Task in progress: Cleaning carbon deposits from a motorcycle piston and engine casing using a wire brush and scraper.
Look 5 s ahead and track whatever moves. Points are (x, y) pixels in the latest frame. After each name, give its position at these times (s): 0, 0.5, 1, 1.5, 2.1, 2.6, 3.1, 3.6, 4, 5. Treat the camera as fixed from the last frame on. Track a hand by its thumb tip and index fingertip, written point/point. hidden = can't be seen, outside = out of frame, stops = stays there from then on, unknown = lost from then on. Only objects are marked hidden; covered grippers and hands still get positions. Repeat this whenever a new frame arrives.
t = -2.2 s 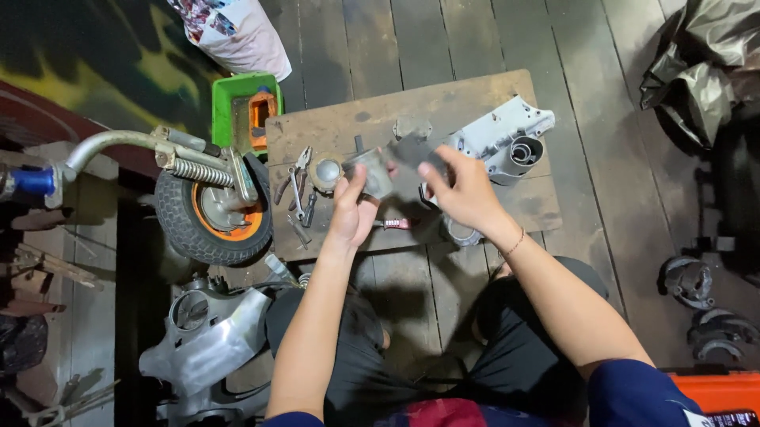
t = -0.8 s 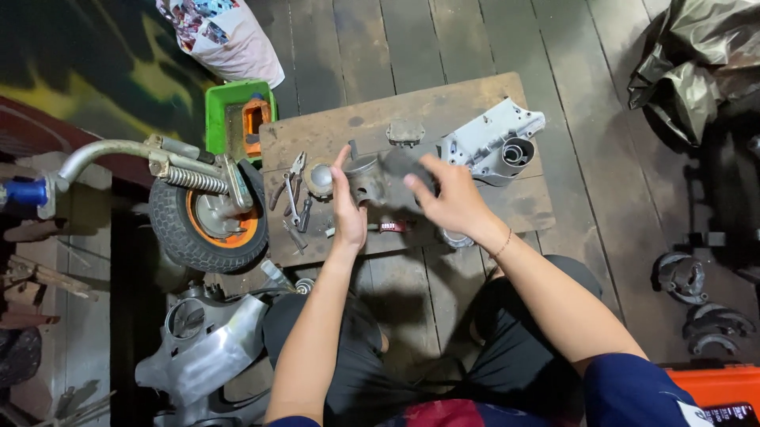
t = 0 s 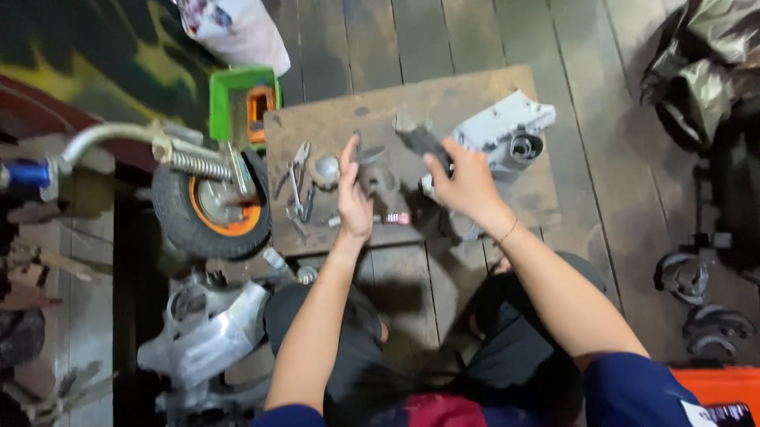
grey metal piston: (375, 168) (374, 157) (376, 160) (374, 160) (372, 165) (368, 166) (362, 164) (357, 161) (355, 160) (364, 162)
folded dark sandpaper strip: (426, 145) (433, 143) (425, 152) (416, 159) (426, 150) (425, 152) (418, 161) stops
left hand: (347, 165)/(345, 136) (376, 167)/(343, 132) (391, 167)/(344, 133) (393, 170)/(338, 134) (393, 169)/(337, 138) (387, 173)/(345, 147) (378, 167)/(346, 148) (378, 166)/(337, 146) (373, 160)/(333, 146) (381, 162)/(349, 149)
right hand: (429, 155)/(436, 161) (435, 149)/(442, 157) (424, 155)/(431, 167) (418, 173)/(424, 185) (428, 158)/(432, 170) (426, 157)/(432, 167) (425, 168)/(431, 175) (423, 163)/(427, 171) (423, 163)/(424, 165) (421, 160)/(416, 156)

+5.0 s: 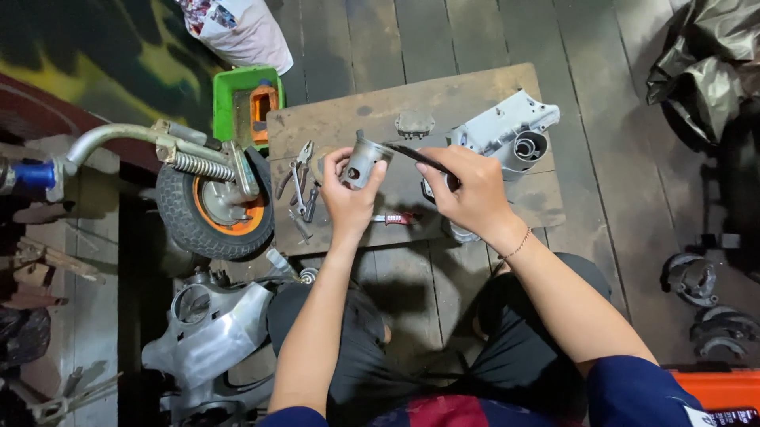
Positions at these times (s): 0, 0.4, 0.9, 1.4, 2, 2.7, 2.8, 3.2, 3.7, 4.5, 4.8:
grey metal piston: (366, 164) (362, 162) (362, 161) (363, 164) (360, 161) (361, 164) (366, 167) (369, 166) (398, 176) (401, 163) (378, 158)
folded dark sandpaper strip: (422, 159) (422, 154) (416, 158) (423, 160) (406, 176) (406, 165) (407, 163) (409, 162) (434, 134) (432, 133) (412, 152)
left hand: (383, 163)/(350, 150) (376, 160)/(347, 150) (379, 160)/(349, 151) (377, 159)/(350, 153) (361, 150)/(355, 154) (346, 148)/(360, 161) (352, 147)/(365, 161) (352, 145)/(366, 156) (388, 158)/(400, 174) (415, 175)/(394, 151) (386, 157)/(369, 150)
right hand: (423, 161)/(418, 157) (427, 160)/(425, 159) (417, 159)/(416, 167) (422, 161)/(416, 167) (421, 184)/(430, 192) (411, 173)/(418, 179) (414, 168)/(411, 172) (412, 168)/(405, 164) (417, 157)/(432, 148) (416, 146)/(450, 131) (408, 156)/(408, 162)

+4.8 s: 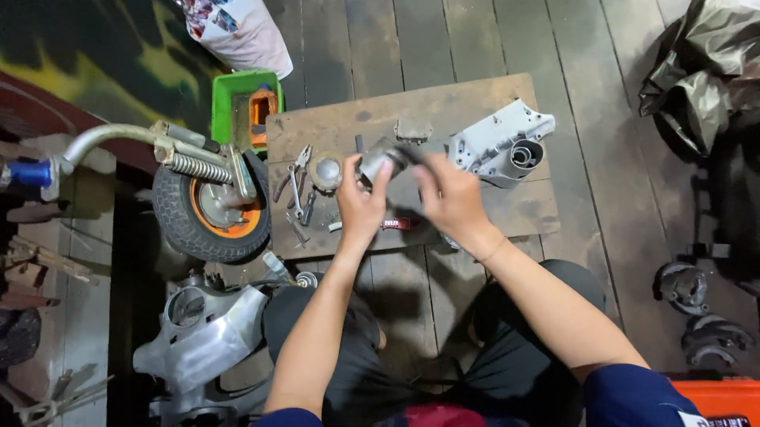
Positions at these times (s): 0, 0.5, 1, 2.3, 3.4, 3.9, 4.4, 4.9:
grey metal piston: (379, 163) (360, 151) (349, 152) (356, 161) (354, 161) (353, 160) (349, 160) (394, 176)
folded dark sandpaper strip: (413, 158) (402, 162) (402, 177) (402, 171) (394, 187) (408, 179) (409, 181) (426, 148)
left hand: (387, 162)/(369, 155) (372, 158)/(350, 151) (331, 150)/(343, 153) (326, 145)/(370, 176) (317, 143)/(366, 173) (318, 144)/(364, 172) (311, 145)/(362, 174) (364, 158)/(415, 193)
right hand: (409, 161)/(409, 167) (412, 177)/(417, 179) (415, 191)/(425, 194) (410, 178)/(410, 178) (409, 198)/(416, 204) (430, 191)/(431, 191) (423, 192)/(433, 198) (401, 188)/(414, 139)

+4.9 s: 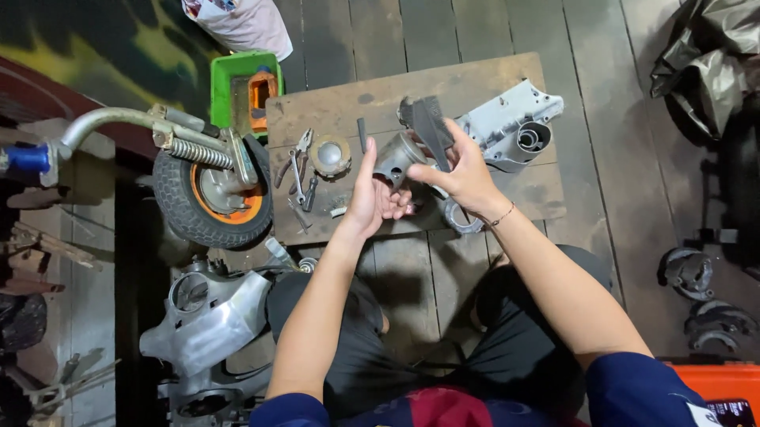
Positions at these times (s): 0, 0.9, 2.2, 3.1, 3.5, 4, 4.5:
grey metal piston: (398, 159) (387, 144) (353, 144) (359, 147) (398, 160) (406, 151) (408, 145)
folded dark sandpaper strip: (431, 129) (438, 128) (395, 161) (414, 147) (433, 132) (447, 123) (452, 118)
left hand: (367, 140)/(419, 176) (388, 148)/(373, 141) (326, 135)/(351, 147) (322, 133)/(369, 159) (382, 143)/(398, 161) (384, 158)/(391, 146) (403, 162)/(389, 135)
right hand: (405, 171)/(419, 120) (437, 136)/(434, 132) (415, 170)/(418, 176) (427, 157)/(417, 148) (405, 173)/(422, 135) (406, 176)/(429, 120) (407, 171)/(432, 113)

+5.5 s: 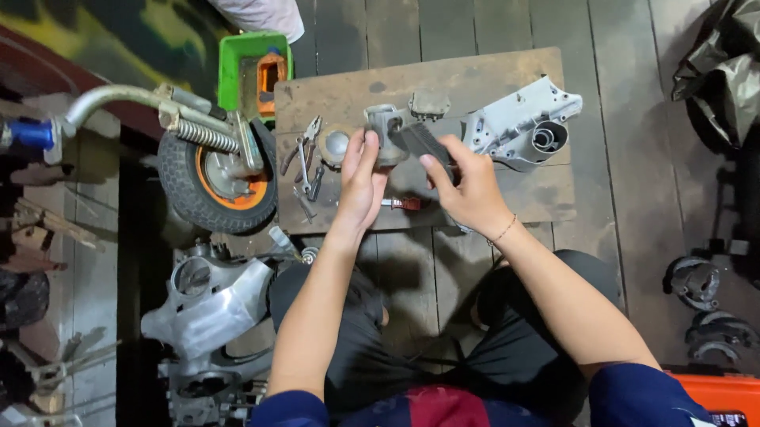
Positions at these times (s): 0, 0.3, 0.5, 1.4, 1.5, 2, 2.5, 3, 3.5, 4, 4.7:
grey metal piston: (385, 133) (384, 133) (382, 132) (380, 141) (377, 140) (379, 139) (388, 140) (417, 153) (387, 125) (390, 119) (390, 116)
folded dark sandpaper strip: (425, 146) (429, 150) (457, 112) (410, 168) (447, 119) (409, 168) (462, 112) (463, 116) (459, 119) (423, 151) (452, 116)
left hand: (374, 133)/(381, 126) (363, 133)/(372, 132) (363, 133)/(367, 131) (356, 131)/(364, 135) (352, 130)/(361, 136) (356, 129)/(359, 135) (366, 130)/(365, 131) (376, 138)/(404, 133) (371, 134)/(372, 117) (382, 140)/(367, 115) (402, 146)/(367, 112)
right hand: (426, 157)/(423, 157) (421, 153)/(429, 165) (456, 125)/(466, 140) (423, 160)/(426, 163) (454, 133)/(458, 142) (414, 171)/(420, 178) (466, 120)/(471, 135) (433, 148)/(447, 132) (458, 126)/(457, 138) (428, 156)/(434, 160) (455, 125)/(465, 142)

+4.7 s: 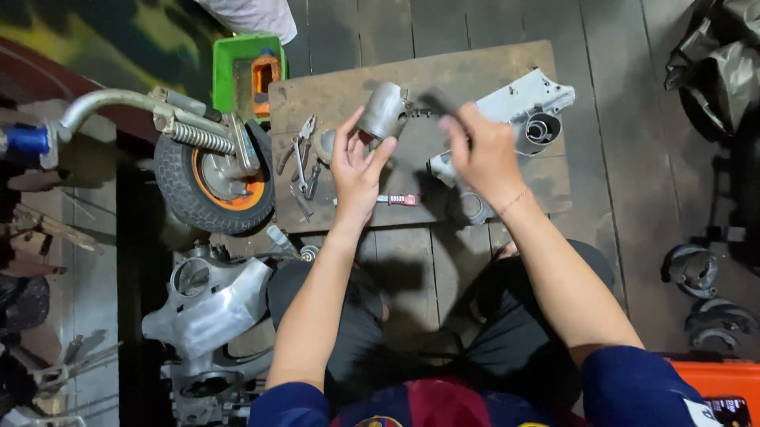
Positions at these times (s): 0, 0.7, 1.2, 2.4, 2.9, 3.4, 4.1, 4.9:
grey metal piston: (382, 111) (379, 113) (421, 134) (382, 116) (383, 116) (390, 121) stops
folded dark sandpaper strip: (443, 109) (455, 103) (460, 100) (438, 130) (460, 104) (426, 144) (441, 139) (480, 86)
left hand: (395, 140)/(359, 108) (394, 141)/(356, 109) (425, 167)/(395, 114) (379, 139)/(364, 121) (392, 143)/(357, 120) (404, 152)/(365, 117) (408, 156)/(373, 117) (392, 154)/(367, 119)
right hand: (446, 118)/(457, 135) (461, 111)/(469, 129) (435, 132)/(449, 125) (428, 136)/(443, 153) (461, 112)/(467, 133) (418, 150)/(436, 157) (426, 149)/(447, 153) (486, 96)/(493, 123)

